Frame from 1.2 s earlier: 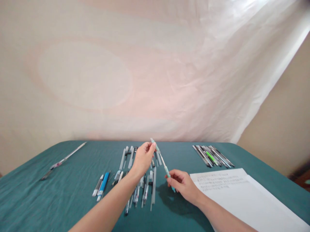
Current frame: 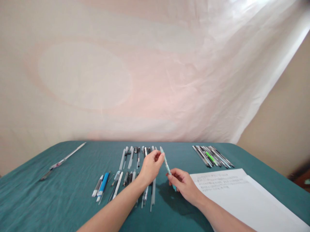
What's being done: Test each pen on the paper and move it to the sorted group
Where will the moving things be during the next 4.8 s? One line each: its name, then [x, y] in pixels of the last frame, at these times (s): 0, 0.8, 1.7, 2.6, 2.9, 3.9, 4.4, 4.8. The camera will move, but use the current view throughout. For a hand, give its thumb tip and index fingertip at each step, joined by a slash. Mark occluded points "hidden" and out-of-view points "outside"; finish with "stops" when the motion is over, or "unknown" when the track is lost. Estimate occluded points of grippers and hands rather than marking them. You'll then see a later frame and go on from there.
pale teal pen barrel: [163, 155] [164, 156] [164, 153] [165, 156] [167, 156] [168, 158] stops
left hand: [164, 154]/[164, 159] [166, 156]/[167, 160] [164, 153]/[166, 155] [168, 156]/[167, 159] [169, 158]/[168, 161] [171, 160]/[170, 164] stops
right hand: [170, 176]/[168, 178] [170, 175]/[168, 178] [170, 174]/[168, 174] [173, 173]/[168, 171] [175, 170]/[169, 169] [175, 171]/[171, 172] [174, 170]/[175, 169] [173, 172]/[175, 173]

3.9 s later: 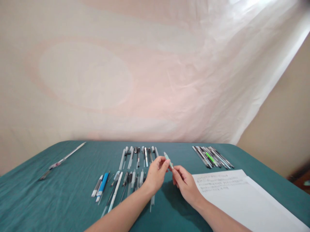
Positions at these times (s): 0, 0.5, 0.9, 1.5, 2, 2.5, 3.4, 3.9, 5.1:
left hand: [171, 160]/[170, 164] [171, 162]/[171, 165] [171, 163]/[171, 166] [171, 164]/[169, 167] [168, 161]/[168, 164] [170, 162]/[170, 165] [169, 160]/[168, 163] [168, 160]/[168, 162] [162, 156]/[164, 156]
right hand: [174, 171]/[171, 173] [174, 171]/[175, 169] [173, 172]/[175, 173] [173, 172]/[174, 173] [175, 171]/[176, 167] [174, 171]/[175, 167] [176, 170]/[173, 169] stops

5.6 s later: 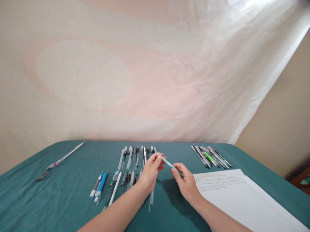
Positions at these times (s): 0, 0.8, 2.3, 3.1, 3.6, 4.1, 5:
teal pen: [171, 166] [171, 165] [165, 163] [165, 163] [165, 164] [178, 164] [253, 184]
pale teal pen barrel: [163, 159] [163, 159] [157, 158] [157, 158] [158, 158] [168, 160] [238, 180]
left hand: [162, 156]/[163, 156] [160, 154]/[163, 154] [153, 154]/[155, 153] [153, 154]/[155, 152] [153, 154]/[155, 152] [161, 156]/[164, 156] [205, 229]/[211, 209]
right hand: [174, 170]/[172, 170] [175, 170]/[172, 170] [178, 173]/[171, 165] [178, 173]/[171, 164] [178, 173]/[172, 164] [180, 171]/[174, 159] [234, 180]/[232, 179]

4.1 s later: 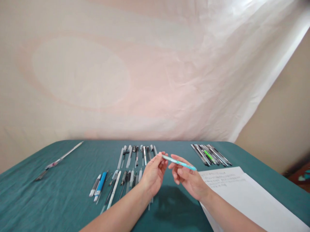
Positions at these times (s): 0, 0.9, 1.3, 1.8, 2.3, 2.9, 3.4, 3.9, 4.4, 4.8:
teal pen: [178, 162] [252, 182] stops
pale teal pen barrel: [168, 159] [238, 178] [242, 181] stops
left hand: [161, 154]/[164, 155] [205, 227]/[211, 207] unknown
right hand: [180, 170]/[174, 157] [233, 178]/[232, 177] [234, 180]/[234, 182] [235, 181]/[236, 184] stops

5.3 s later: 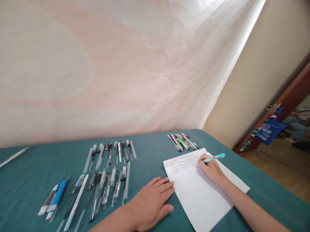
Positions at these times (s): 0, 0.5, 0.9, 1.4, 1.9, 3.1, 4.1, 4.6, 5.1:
teal pen: [212, 159] [197, 186] [167, 182] [163, 179] [156, 171] [190, 140] [190, 143] stops
pale teal pen barrel: [205, 161] [192, 177] [165, 169] [162, 165] [155, 159] [188, 137] stops
frosted clear pen barrel: [127, 180] [127, 180] [127, 180] [127, 180] [127, 180] [127, 180] [127, 180] [144, 179] [151, 171]
thin pen refill: [124, 191] [124, 191] [124, 191] [124, 191] [124, 191] [124, 191] hidden hidden [140, 170]
left hand: [174, 211]/[179, 190] [176, 218]/[183, 194] [177, 223]/[180, 198] [172, 207]/[175, 197] [167, 195]/[171, 181] [167, 197]/[168, 189] [147, 215]/[145, 217] unknown
right hand: [200, 162]/[201, 164] [186, 170]/[182, 168] [163, 169]/[163, 168] [163, 166]/[159, 162] [160, 169]/[163, 175] [192, 139]/[191, 141] [131, 197]/[124, 197] [141, 181]/[141, 181] [150, 171]/[148, 163]

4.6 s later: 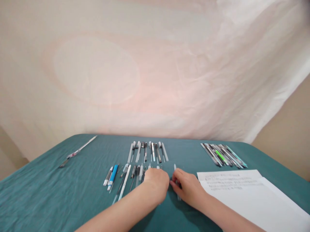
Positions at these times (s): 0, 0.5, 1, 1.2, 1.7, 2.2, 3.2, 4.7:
frosted clear pen barrel: [177, 181] [184, 176] [192, 157] [192, 157] [190, 158] [188, 158] [186, 161] [147, 169]
thin pen refill: hidden [174, 172] [175, 171] [177, 173] [179, 174] [177, 173] hidden [162, 171]
right hand: [175, 182]/[175, 183] [183, 175]/[181, 166] [194, 153]/[192, 151] [194, 153]/[193, 151] [192, 154]/[190, 152] [190, 155]/[188, 155] [186, 157]/[184, 158] [166, 175]/[164, 176]

